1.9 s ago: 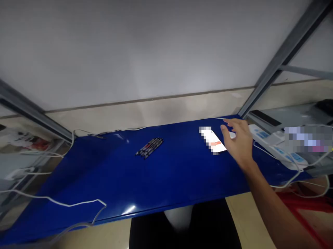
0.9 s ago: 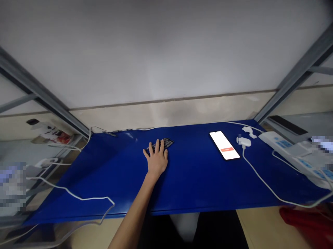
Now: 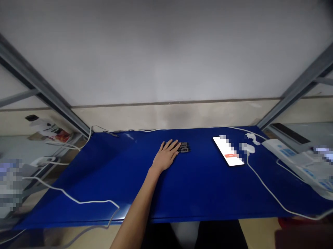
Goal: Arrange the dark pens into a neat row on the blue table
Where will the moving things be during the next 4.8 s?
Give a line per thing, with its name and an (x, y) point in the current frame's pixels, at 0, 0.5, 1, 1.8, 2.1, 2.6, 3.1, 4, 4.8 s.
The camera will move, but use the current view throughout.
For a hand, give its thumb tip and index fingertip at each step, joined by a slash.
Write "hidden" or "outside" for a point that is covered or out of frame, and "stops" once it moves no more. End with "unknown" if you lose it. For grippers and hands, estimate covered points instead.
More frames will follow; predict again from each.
left hand: (179, 153)/(182, 144) (162, 137)/(167, 132) (175, 146)/(175, 142) (179, 149)/(180, 147) (179, 149)/(180, 150) (177, 148)/(179, 148) (178, 148)/(180, 148) (177, 146)/(177, 149) (170, 142)/(170, 148)

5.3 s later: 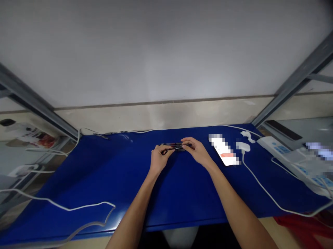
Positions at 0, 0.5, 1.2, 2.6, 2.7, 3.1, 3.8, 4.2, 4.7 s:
left hand: (174, 149)/(173, 149) (174, 150)/(174, 149) (171, 146)/(172, 148) (167, 145)/(165, 154) (167, 145)/(165, 154) (164, 144)/(163, 154) stops
right hand: (184, 145)/(182, 141) (186, 143)/(184, 143) (186, 143)/(184, 145) (185, 143)/(183, 144) (185, 143)/(184, 145) (182, 145)/(182, 149) stops

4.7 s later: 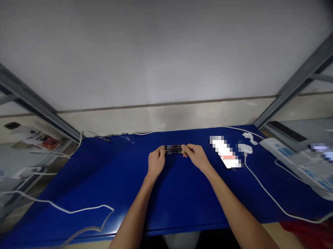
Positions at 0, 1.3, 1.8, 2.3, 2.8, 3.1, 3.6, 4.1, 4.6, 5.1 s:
dark pen: hidden (196, 147) (185, 144) (182, 147) (181, 152) (182, 152) (183, 153) (180, 153) (181, 153) (183, 153)
left hand: (163, 147)/(164, 156) (170, 150)/(169, 152) (171, 151)/(172, 150) (175, 154)/(174, 151) (177, 157)/(176, 152) (179, 158)/(178, 152) (179, 157)/(178, 156) (175, 154)/(175, 158) (178, 156)/(179, 157) (182, 159)/(183, 155)
right hand: (182, 146)/(182, 153) (194, 148)/(194, 146) (189, 144)/(188, 142) (186, 146)/(184, 145) (181, 151)/(178, 152) (180, 150)/(183, 160) (180, 149)/(185, 160) (179, 151)/(181, 157) (179, 150)/(182, 157) (181, 149)/(187, 159)

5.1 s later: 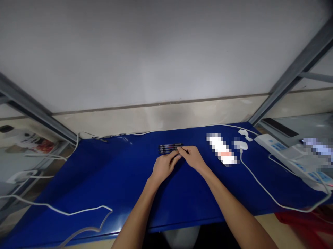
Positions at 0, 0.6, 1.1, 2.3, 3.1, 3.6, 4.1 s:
dark pen: (181, 151) (169, 146) (192, 147) (199, 152) stops
left hand: (180, 157)/(180, 153) (167, 145)/(165, 145) (185, 156)/(183, 160) (172, 149)/(172, 155) stops
right hand: (178, 148)/(185, 157) (180, 145)/(177, 144) (202, 134)/(196, 148) (213, 139)/(211, 149) stops

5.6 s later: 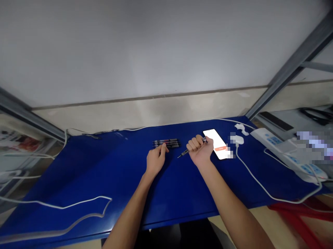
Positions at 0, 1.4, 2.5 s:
dark pen: (191, 149) (161, 150) (166, 148)
left hand: (165, 145)/(168, 153) (158, 141)/(160, 139) (141, 141)/(138, 139)
right hand: (206, 134)/(203, 146) (161, 160)/(167, 161) (210, 135)/(211, 134)

